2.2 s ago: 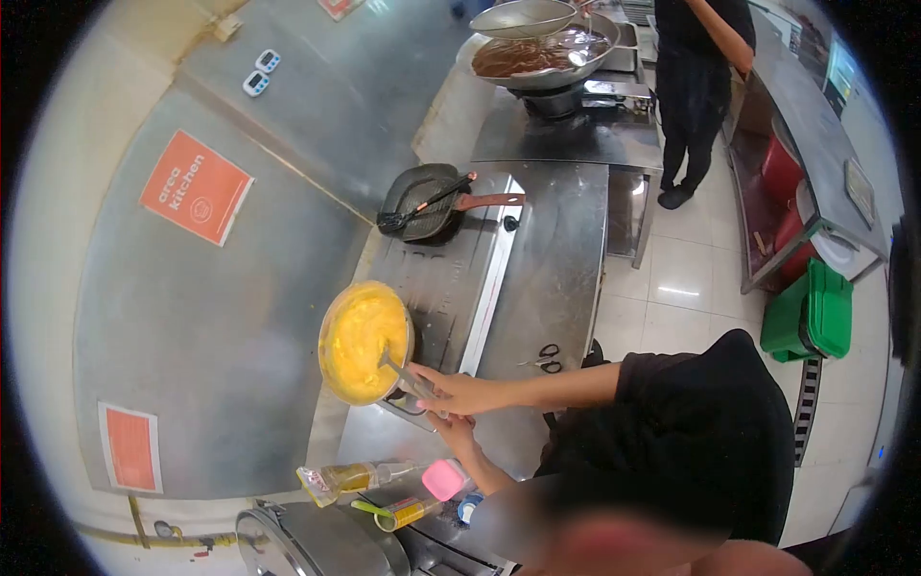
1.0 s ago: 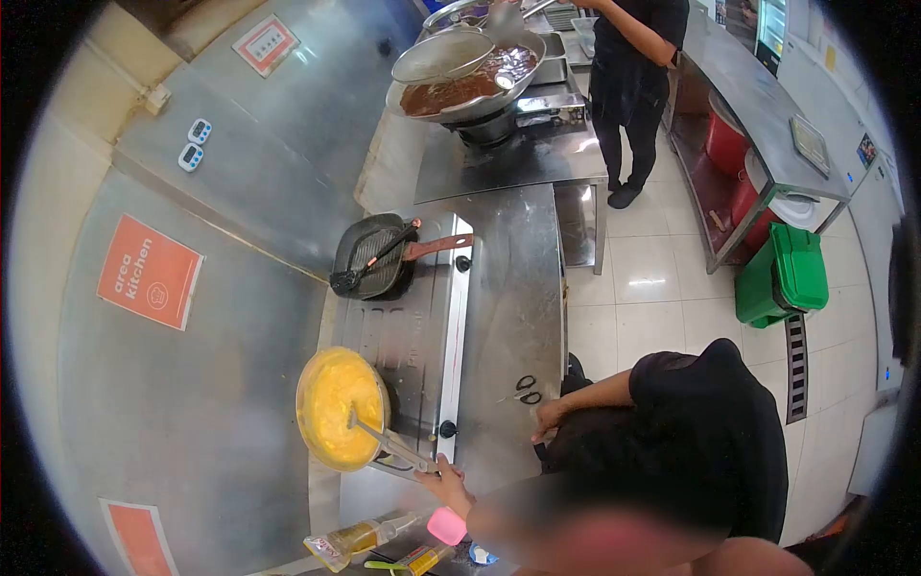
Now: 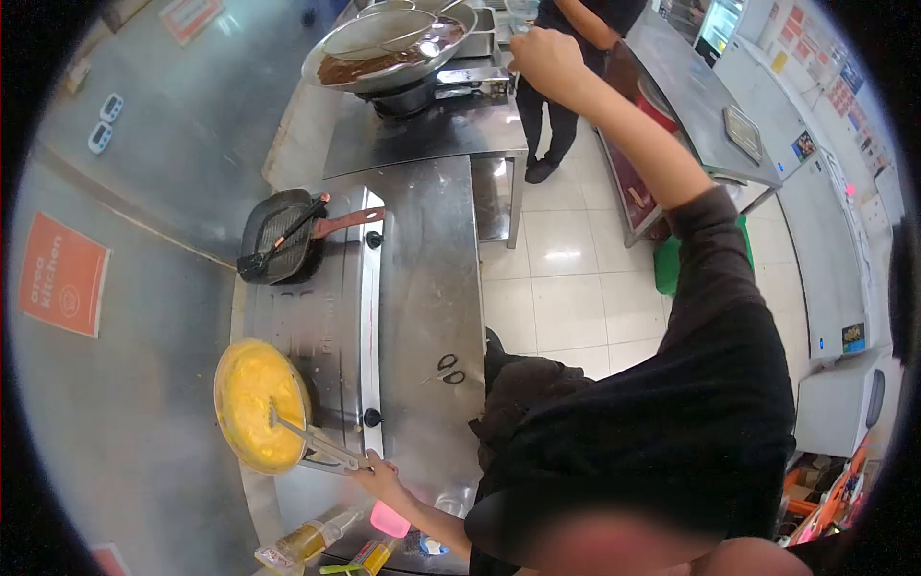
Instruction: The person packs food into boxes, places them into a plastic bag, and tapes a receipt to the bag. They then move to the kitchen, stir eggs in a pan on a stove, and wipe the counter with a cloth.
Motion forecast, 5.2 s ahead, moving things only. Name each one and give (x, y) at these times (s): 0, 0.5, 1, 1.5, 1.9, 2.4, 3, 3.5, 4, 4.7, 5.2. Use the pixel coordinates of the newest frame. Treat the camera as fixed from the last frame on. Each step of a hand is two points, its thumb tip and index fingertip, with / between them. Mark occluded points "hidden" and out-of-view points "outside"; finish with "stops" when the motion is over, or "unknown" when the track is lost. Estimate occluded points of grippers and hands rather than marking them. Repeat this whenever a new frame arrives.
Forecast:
metal slotted spatula: (309, 438) (309, 438) (309, 438) (309, 438) (298, 436) (273, 396) (276, 381) (269, 430) (264, 418) (256, 402) (283, 404)
frying pan with eggs: (262, 406) (261, 407) (262, 407) (262, 408) (262, 410) (258, 433) (257, 432) (259, 407) stops
right hand: (510, 65)/(525, 53) (544, 125)/(598, 153) (736, 149)/(716, 190) (452, 232)/(459, 259) (343, 478)/(305, 454) (304, 392)/(285, 384) (298, 387)/(295, 384) (291, 449)/(284, 440) (281, 424)/(272, 418) (288, 411)/(265, 388) (316, 400)/(309, 397)

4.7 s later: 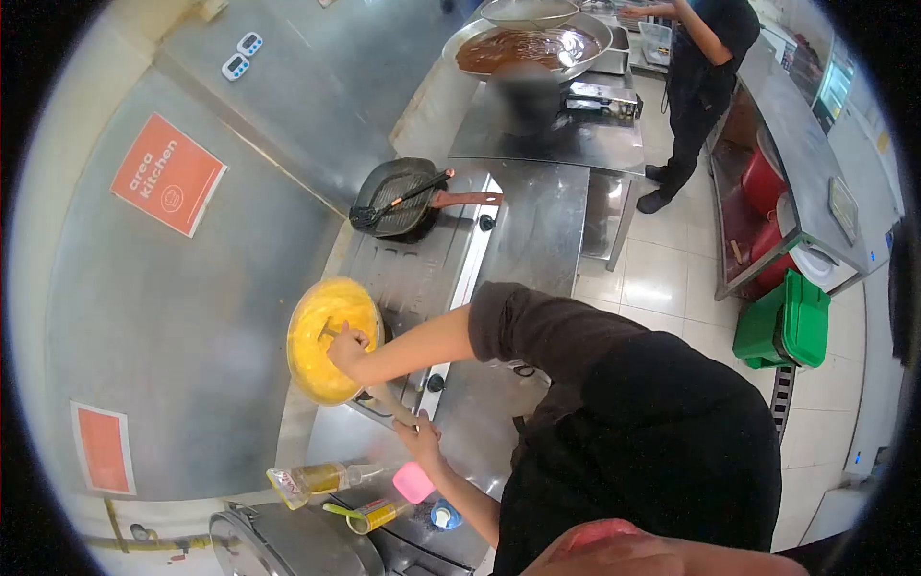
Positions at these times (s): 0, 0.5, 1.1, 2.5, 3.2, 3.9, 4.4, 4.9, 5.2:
metal slotted spatula: (332, 334) (360, 341) hidden (368, 355) (333, 325) (370, 317) (343, 370) (309, 346) (327, 310)
frying pan with eggs: (335, 341) (333, 340) (333, 337) (325, 365) (326, 366) (326, 363) (325, 359) (327, 350) (329, 352)
right hand: (362, 349)/(347, 324) (395, 344)/(389, 340) (390, 340)/(385, 339) (386, 359)/(386, 357) (345, 335)/(347, 334) (367, 293)/(366, 282) (361, 370)/(362, 360) (324, 358)/(327, 356) (341, 306)/(349, 304)

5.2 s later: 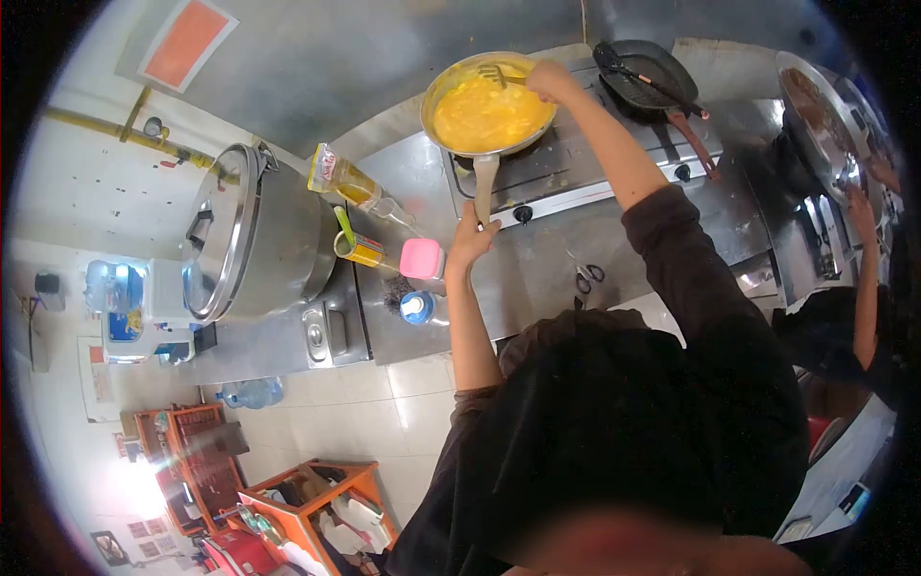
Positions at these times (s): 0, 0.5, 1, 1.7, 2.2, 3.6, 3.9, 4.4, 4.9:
metal slotted spatula: (512, 79) (511, 84) (510, 89) (497, 83) (560, 79) (544, 107) (531, 93) (493, 102) (493, 111)
frying pan with eggs: (488, 105) (483, 104) (489, 101) (487, 101) (488, 101) (489, 100) (490, 96) (510, 96) (512, 96)
right hand: (535, 88)/(540, 94) (534, 109)/(525, 103) (532, 112)/(525, 92) (537, 84)/(521, 67) (596, 48)/(593, 39) (574, 88)/(574, 85) (547, 108)/(546, 110) (494, 132)/(493, 125) (524, 116)/(523, 113)

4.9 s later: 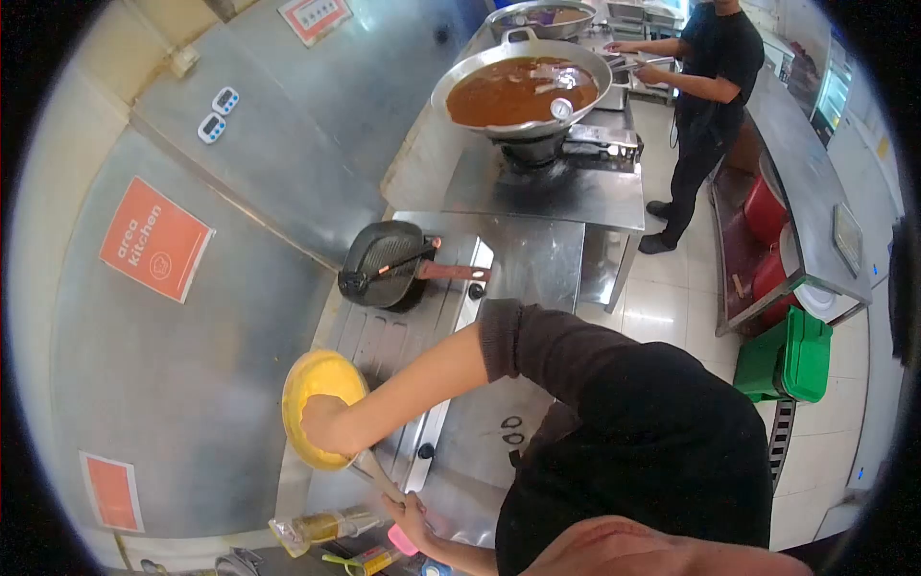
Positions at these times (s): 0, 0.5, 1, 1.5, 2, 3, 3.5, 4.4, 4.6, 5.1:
metal slotted spatula: (327, 432) (334, 441) (340, 405) (339, 405) (338, 405) (332, 408) (319, 396) (347, 422) (347, 442) (309, 434)
frying pan with eggs: (325, 409) (329, 407) (326, 409) (328, 407) (329, 407) (329, 403) (322, 417) (321, 431) stops
left hand: (413, 493)/(393, 484) (410, 493)/(399, 490) (413, 492)/(396, 483) (411, 492)/(397, 486) (411, 488)/(395, 484) (397, 502)/(383, 493) stops
right hand: (335, 443)/(333, 439) (368, 457)/(360, 447) (371, 427)/(362, 417) (360, 453)/(352, 444) (361, 436)/(352, 422) (358, 436)/(348, 430) (334, 411)/(337, 411) (357, 387)/(353, 372) (371, 419)/(365, 405) (331, 435)/(333, 429)

